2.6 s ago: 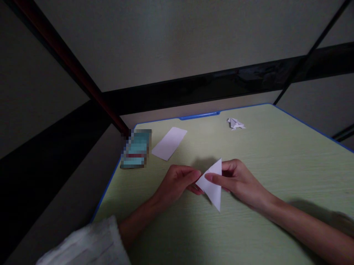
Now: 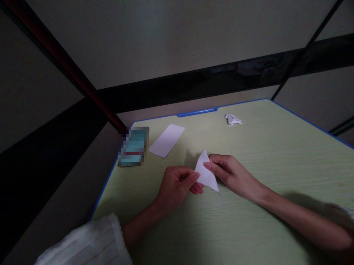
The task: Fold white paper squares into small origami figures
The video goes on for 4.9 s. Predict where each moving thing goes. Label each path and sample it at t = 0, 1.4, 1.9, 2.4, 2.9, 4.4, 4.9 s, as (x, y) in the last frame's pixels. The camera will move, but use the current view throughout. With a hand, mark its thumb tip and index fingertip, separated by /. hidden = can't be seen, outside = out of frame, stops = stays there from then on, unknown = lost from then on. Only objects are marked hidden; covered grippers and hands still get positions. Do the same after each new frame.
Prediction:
white origami paper square: (205, 173) (204, 169) (194, 157) (199, 163) (208, 175) (199, 200) (196, 200)
left hand: (202, 173)/(203, 185) (199, 169)/(202, 182) (191, 161)/(195, 171) (209, 179)/(208, 184) (201, 171)/(195, 180) (201, 170)/(199, 179) (198, 169)/(194, 179)
right hand: (203, 164)/(208, 176) (203, 162)/(214, 180) (203, 162)/(222, 177) (217, 150)/(220, 159) (215, 150)/(222, 165) (196, 184)/(216, 197) (193, 186)/(212, 200)

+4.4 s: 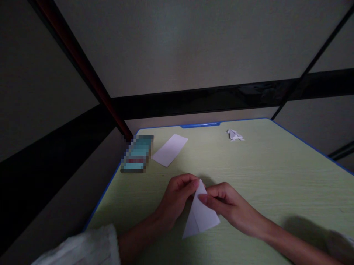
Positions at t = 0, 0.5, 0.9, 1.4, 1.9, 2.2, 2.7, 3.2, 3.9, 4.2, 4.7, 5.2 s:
white origami paper square: (200, 214) (197, 213) (204, 206) (217, 205) (230, 176) (212, 210) (204, 215) (196, 196) (210, 193) (210, 190) (207, 195) (205, 193)
left hand: (204, 183)/(202, 192) (201, 182)/(196, 191) (204, 187)/(199, 198) (206, 194)/(201, 204) (196, 187)/(194, 196) (208, 194)/(201, 204) (206, 194)/(200, 203) (198, 180)/(192, 193) (202, 192)/(207, 193) (205, 191)/(205, 203) (202, 186)/(198, 197) (201, 186)/(199, 190)
right hand: (198, 197)/(218, 213) (195, 199)/(213, 215) (200, 188)/(209, 202) (212, 174)/(223, 191) (230, 154)/(239, 169) (206, 181)/(218, 197) (203, 189)/(211, 196) (196, 197)/(210, 212) (207, 187)/(208, 188) (205, 193)/(206, 194) (205, 190)/(206, 189) (202, 188)/(206, 188)

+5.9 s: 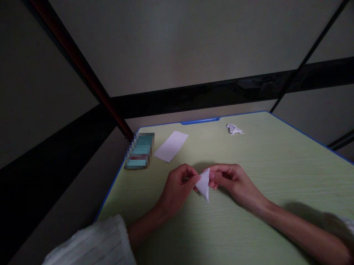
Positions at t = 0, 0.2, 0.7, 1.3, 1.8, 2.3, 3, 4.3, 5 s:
white origami paper square: (204, 183) (204, 184) (204, 187) (203, 181) (203, 179) (201, 183) (203, 177) (205, 169) (202, 186)
left hand: (201, 176)/(198, 179) (200, 176)/(197, 180) (200, 177)/(197, 175) (205, 180)/(203, 176) (204, 178)/(203, 187) (198, 174)/(194, 192) (201, 175)/(205, 192) (200, 179)/(198, 194) (203, 178)/(194, 194)
right hand: (206, 177)/(202, 174) (208, 177)/(203, 171) (206, 177)/(203, 174) (207, 174)/(212, 178) (209, 173)/(212, 180) (207, 174)/(212, 181) (210, 168)/(212, 173) (213, 163)/(216, 169) (200, 186)/(211, 195)

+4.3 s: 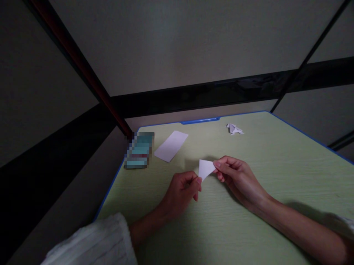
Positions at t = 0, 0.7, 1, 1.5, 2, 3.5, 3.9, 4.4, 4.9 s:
white origami paper square: (205, 169) (202, 186) (204, 181) (214, 203) (214, 203) (224, 201) (218, 192) (210, 203) (211, 215)
left hand: (201, 179)/(198, 194) (203, 178)/(194, 194) (202, 174)/(193, 189) (211, 190)/(203, 200) (213, 189)/(204, 207) (212, 191)/(195, 206) (205, 182)/(194, 197) (211, 191)/(201, 208) (213, 202)/(198, 214)
right hand: (214, 163)/(217, 169) (200, 186)/(212, 195) (204, 176)/(213, 190) (206, 183)/(220, 197) (209, 181)/(222, 198) (212, 183)/(216, 201) (212, 181)/(211, 194) (208, 205)/(217, 220) (209, 215)/(229, 223)

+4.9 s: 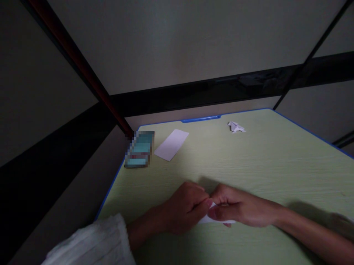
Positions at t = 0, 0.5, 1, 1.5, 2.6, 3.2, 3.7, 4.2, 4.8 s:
white origami paper square: (211, 215) (205, 197) (208, 179) (203, 173) (204, 171) (207, 173) (208, 176) (205, 175) (207, 178)
left hand: (214, 202)/(198, 214) (209, 186)/(194, 202) (204, 176)/(188, 189) (199, 173)/(181, 187) (198, 170)/(196, 163) (207, 183)/(200, 167) (207, 187)/(206, 173) (203, 175)/(202, 165) (207, 186)/(203, 171)
right hand: (210, 215)/(230, 223) (204, 194)/(219, 208) (206, 179)/(217, 193) (205, 175)/(213, 189) (207, 179)/(215, 182) (208, 178)/(212, 182) (210, 180)/(214, 186) (214, 175)/(206, 172) (218, 175)/(216, 186)

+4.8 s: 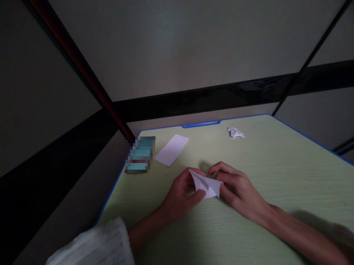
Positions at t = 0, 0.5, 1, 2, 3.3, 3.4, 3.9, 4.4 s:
white origami paper square: (207, 185) (207, 195) (210, 186) (204, 174) (201, 172) (201, 173) (207, 182) (209, 182)
left hand: (207, 193)/(203, 178) (206, 188)/(201, 191) (203, 179)/(204, 186) (198, 175)/(194, 184) (186, 167)/(199, 174) (188, 168)/(200, 172) (209, 190)/(203, 179) (201, 181)/(199, 186)
right hand: (217, 182)/(216, 194) (210, 186)/(207, 195) (212, 171)/(213, 186) (208, 174)/(213, 192) (208, 178)/(213, 184) (207, 176)/(211, 186) (204, 184)/(212, 194) (216, 163)/(215, 184)

